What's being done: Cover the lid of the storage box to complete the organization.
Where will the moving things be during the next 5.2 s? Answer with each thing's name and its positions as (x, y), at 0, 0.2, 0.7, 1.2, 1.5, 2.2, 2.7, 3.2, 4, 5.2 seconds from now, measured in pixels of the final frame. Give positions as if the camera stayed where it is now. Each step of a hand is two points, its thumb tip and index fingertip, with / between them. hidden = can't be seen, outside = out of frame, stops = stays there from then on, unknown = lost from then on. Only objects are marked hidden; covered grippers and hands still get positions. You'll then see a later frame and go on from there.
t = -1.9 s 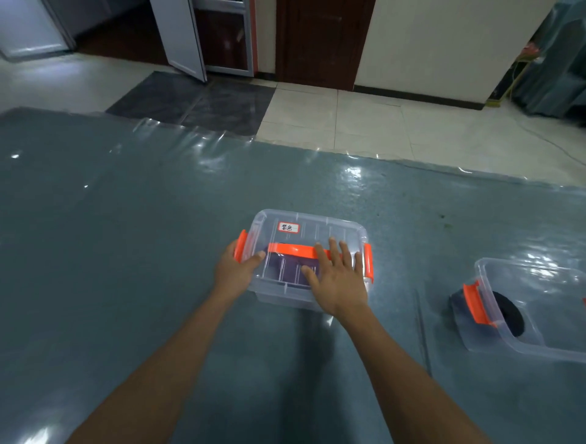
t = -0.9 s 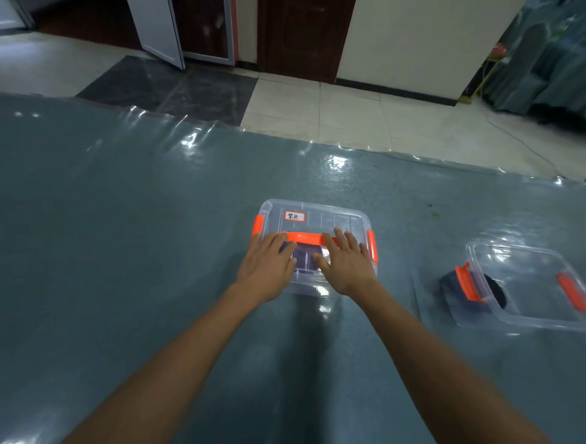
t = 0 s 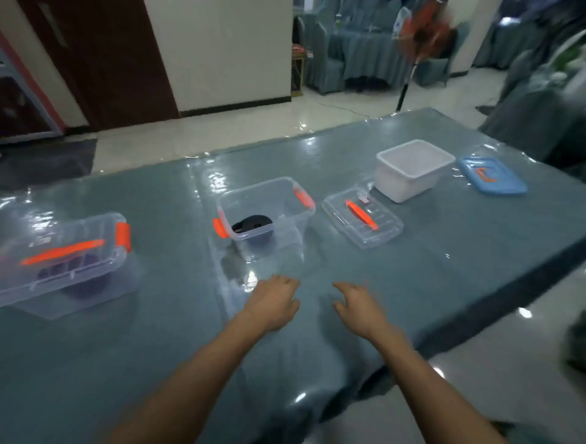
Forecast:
clear lid with orange handle: (362, 216) (362, 216) (362, 216) (362, 216) (364, 216) (364, 216) (362, 210) (299, 192) (266, 209) (264, 206)
left hand: (298, 299)/(295, 288) (333, 302)/(332, 286) (360, 270)/(358, 254) (368, 241)/(363, 225) (368, 244)/(361, 229) (363, 236)/(360, 229) (342, 189)/(335, 174) (260, 194)/(251, 181) (261, 208)/(253, 198) (254, 206)/(246, 200)
right hand: (336, 302)/(336, 284) (378, 317)/(377, 300) (403, 278)/(403, 266) (403, 235)/(400, 226) (400, 226)/(396, 221) (393, 219)/(391, 218) (394, 199)/(389, 191) (336, 182)/(335, 173) (301, 194)/(298, 193) (282, 200)/(279, 185)

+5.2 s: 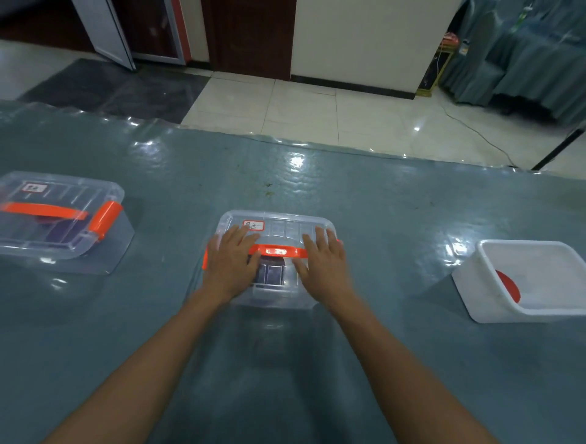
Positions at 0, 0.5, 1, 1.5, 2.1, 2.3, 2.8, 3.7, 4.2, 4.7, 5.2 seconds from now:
left hand: (257, 250)/(255, 234) (223, 254)/(216, 237) (223, 254)/(223, 235) (248, 266)/(246, 248) (458, 374)/(451, 352) (561, 425)/(552, 392) outside outside outside outside outside
right hand: (299, 257)/(307, 233) (271, 260)/(280, 236) (270, 259)/(280, 236) (275, 265)/(281, 244) (496, 393)/(487, 363) outside outside outside outside outside outside

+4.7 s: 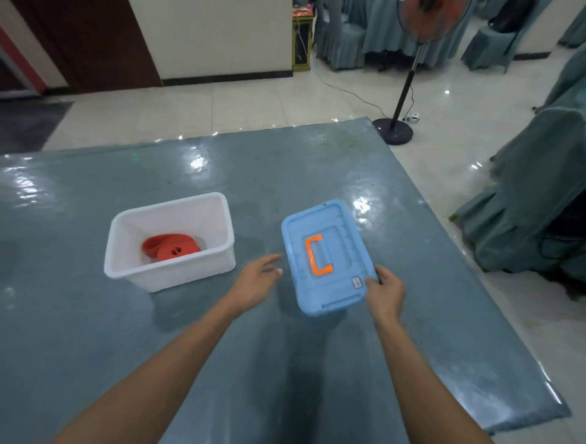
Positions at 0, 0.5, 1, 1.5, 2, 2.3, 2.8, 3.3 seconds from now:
blue lid with orange handle: (328, 257) (258, 243) (182, 237) (180, 239) (181, 234) (181, 239) stops
left hand: (280, 271)/(280, 255) (196, 226)/(191, 201) (118, 253)/(109, 236) (129, 256)/(106, 238) (133, 239)/(110, 228) (133, 242)/(110, 229) (155, 236)/(149, 217) (153, 237)/(149, 219)
right hand: (368, 286)/(363, 273) (320, 239)/(308, 223) (225, 233)/(222, 213) (215, 231)/(226, 208) (212, 221)/(226, 204) (213, 227)/(231, 209) (186, 231)/(195, 206) (186, 232)/(196, 208)

